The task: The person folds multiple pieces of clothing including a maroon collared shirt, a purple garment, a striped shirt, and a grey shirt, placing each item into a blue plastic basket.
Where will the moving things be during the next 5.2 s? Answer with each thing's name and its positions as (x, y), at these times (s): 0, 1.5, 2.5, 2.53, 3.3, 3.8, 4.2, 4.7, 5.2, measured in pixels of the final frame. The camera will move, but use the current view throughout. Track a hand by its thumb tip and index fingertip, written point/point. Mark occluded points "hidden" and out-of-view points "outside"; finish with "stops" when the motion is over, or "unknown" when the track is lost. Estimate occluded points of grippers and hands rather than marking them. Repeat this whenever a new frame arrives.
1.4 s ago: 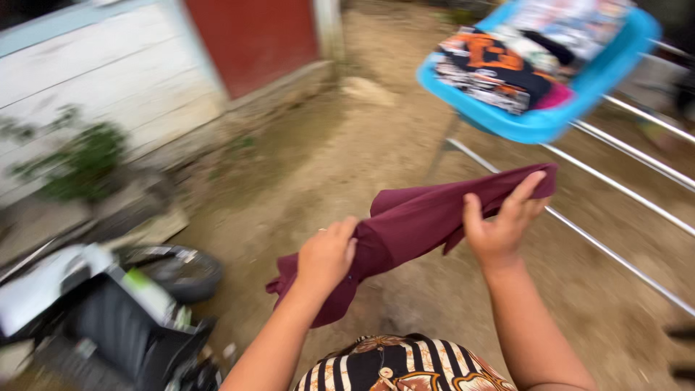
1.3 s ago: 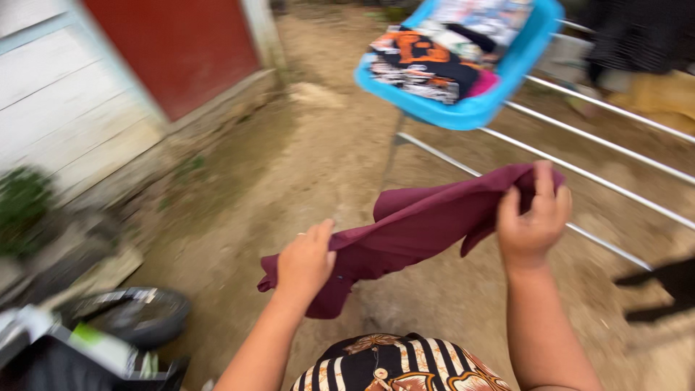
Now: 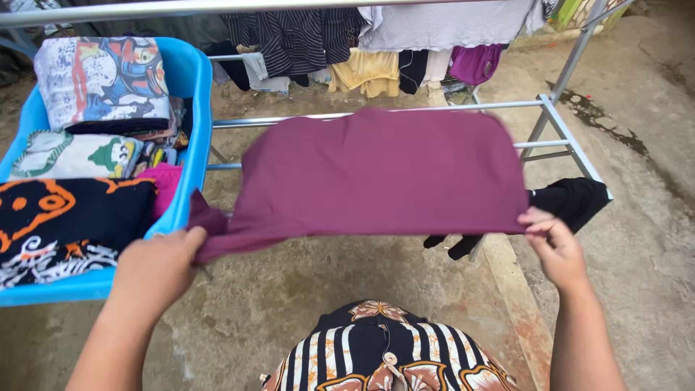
maroon collared shirt: (375, 179) (372, 147) (388, 131) (387, 132) (399, 169) (400, 159) (379, 174) (388, 162) (391, 15)
left hand: (191, 253)/(190, 239) (246, 127)/(245, 138) (233, 138)/(242, 125) (234, 143)/(244, 130) (285, 198)/(277, 207) (254, 149)/(255, 158) (254, 197)/(249, 201) (258, 151)/(265, 156) outside
right hand: (528, 235)/(530, 231) (502, 115)/(502, 116) (531, 88)/(531, 90) (531, 91)/(531, 93) (529, 152)/(523, 153) (547, 138)/(540, 142) (519, 166)/(513, 171) (522, 129)/(513, 137) (586, 31)/(575, 26)

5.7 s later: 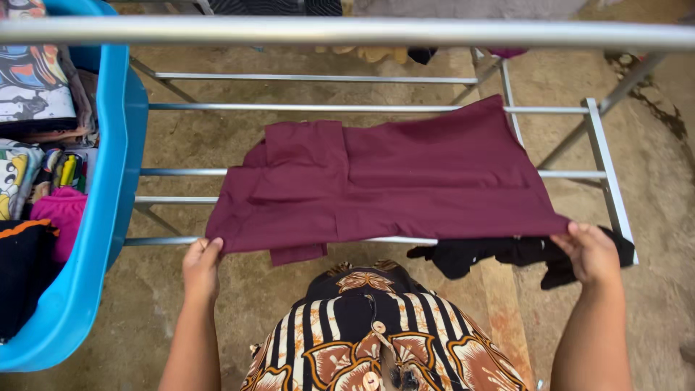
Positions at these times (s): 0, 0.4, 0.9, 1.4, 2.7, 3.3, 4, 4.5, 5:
maroon collared shirt: (380, 187) (385, 207) (366, 225) (365, 224) (338, 224) (349, 234) (353, 230) (358, 231) (362, 225)
left hand: (219, 242)/(216, 252) (206, 239)/(197, 251) (223, 277)/(217, 286) (219, 277)/(210, 286) (211, 287)/(220, 276) (217, 276)/(208, 264) (234, 260)/(235, 252) (232, 261)/(231, 255) (333, 241)/(327, 209)
right hand: (572, 226)/(567, 229) (609, 228)/(608, 228) (531, 262)/(534, 266) (527, 222)/(553, 207) (342, 124)/(350, 111) (388, 247)/(421, 213) (491, 240)/(498, 232) (518, 243)/(533, 235) (495, 229)/(505, 230)

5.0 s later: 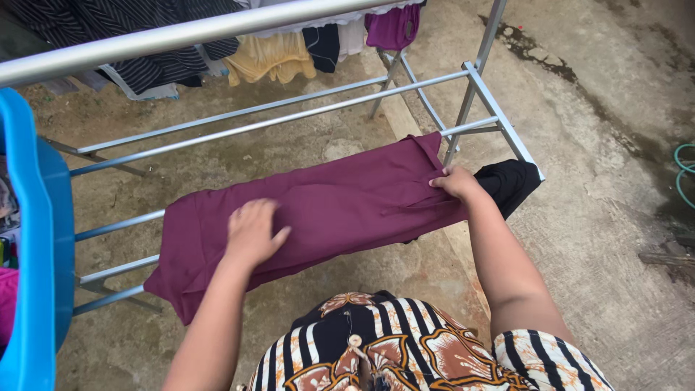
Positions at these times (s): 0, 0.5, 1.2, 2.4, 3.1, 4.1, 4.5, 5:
maroon collared shirt: (313, 213) (323, 211) (315, 210) (320, 197) (324, 229) (321, 238) (303, 239) (282, 233)
left hand: (287, 233)/(273, 205) (323, 191)/(315, 182) (237, 175)/(215, 170) (158, 178)/(162, 180) (187, 278)/(191, 279) (183, 278)/(177, 284) (195, 274)/(186, 282) (186, 266)/(155, 252)
right hand: (430, 183)/(440, 182) (442, 178)/(448, 169) (389, 132)/(398, 111) (436, 121)/(434, 101) (463, 189)/(457, 192) (281, 208)/(294, 222) (257, 209)/(254, 213) (284, 228)/(268, 222)

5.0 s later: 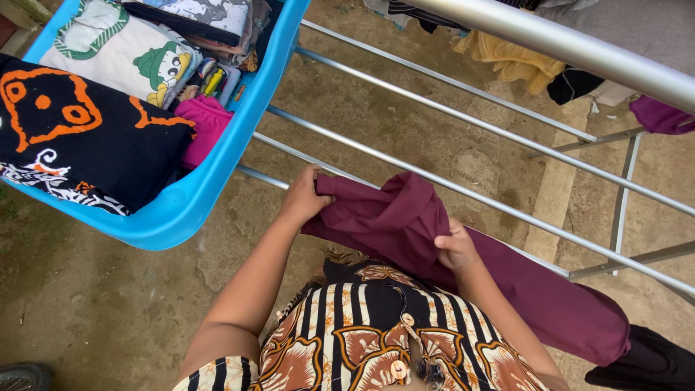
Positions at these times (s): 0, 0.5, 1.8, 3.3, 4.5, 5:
maroon collared shirt: (429, 241) (437, 237) (455, 266) (434, 287) (432, 259) (437, 264)
left hand: (331, 199)/(318, 168) (326, 181)/(328, 175) (315, 163)/(319, 164) (345, 236)/(354, 229) (381, 287)/(377, 275) (337, 226)/(344, 220)
right hand: (437, 241)/(425, 221) (478, 213)/(458, 186) (460, 310)/(425, 265) (519, 343)/(591, 349) (563, 336)/(547, 324) (576, 328)/(572, 316)

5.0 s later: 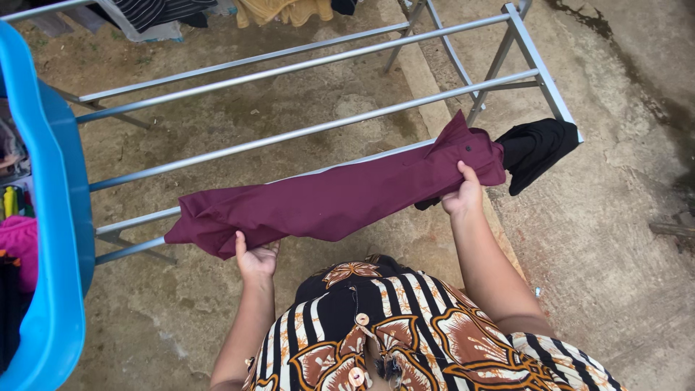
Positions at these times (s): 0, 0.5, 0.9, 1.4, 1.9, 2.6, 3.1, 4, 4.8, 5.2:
maroon collared shirt: (339, 198) (343, 200) (364, 202) (267, 211) outside (22, 259) outside outside outside outside
left hand: (238, 232)/(248, 224) (238, 242)/(247, 236) (223, 248)/(243, 228) (31, 354)/(53, 303) outside outside outside outside outside outside
right hand: (459, 163)/(455, 157) (468, 168)/(463, 150) (499, 181)/(492, 139) (448, 134)/(413, 89) (83, 126)/(37, 91) (142, 145)/(115, 132) (107, 132)/(64, 108) outside outside outside

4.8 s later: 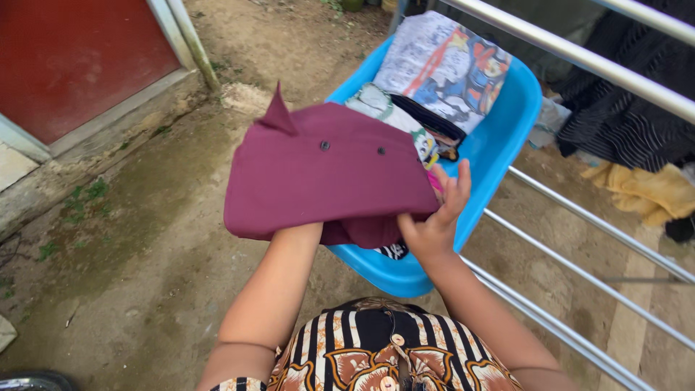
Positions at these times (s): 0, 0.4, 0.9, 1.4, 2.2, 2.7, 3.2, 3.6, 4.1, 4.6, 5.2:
maroon collared shirt: (331, 176) (386, 190) (414, 198) (389, 194) (368, 192) (382, 194) (383, 192) (381, 195) (381, 195) (384, 193) (387, 191)
left hand: (286, 148)/(302, 125) (513, 119)/(495, 104) (507, 216)/(488, 180) (452, 161)/(489, 158) (458, 177)/(460, 168) (462, 172)/(455, 168) (447, 163)/(445, 160) (468, 187)/(460, 174) (464, 179)/(462, 173) (491, 199)/(481, 172) (532, 167)/(521, 148)
right hand: (396, 207)/(441, 183) (519, 204)/(571, 181) (572, 192)/(561, 162) (492, 214)/(481, 175) (471, 214)/(473, 191) (464, 218)/(464, 190) (512, 226)/(517, 203) (499, 219)/(504, 199) (491, 206)/(496, 201) (490, 194)/(509, 176) (506, 280)/(497, 271)

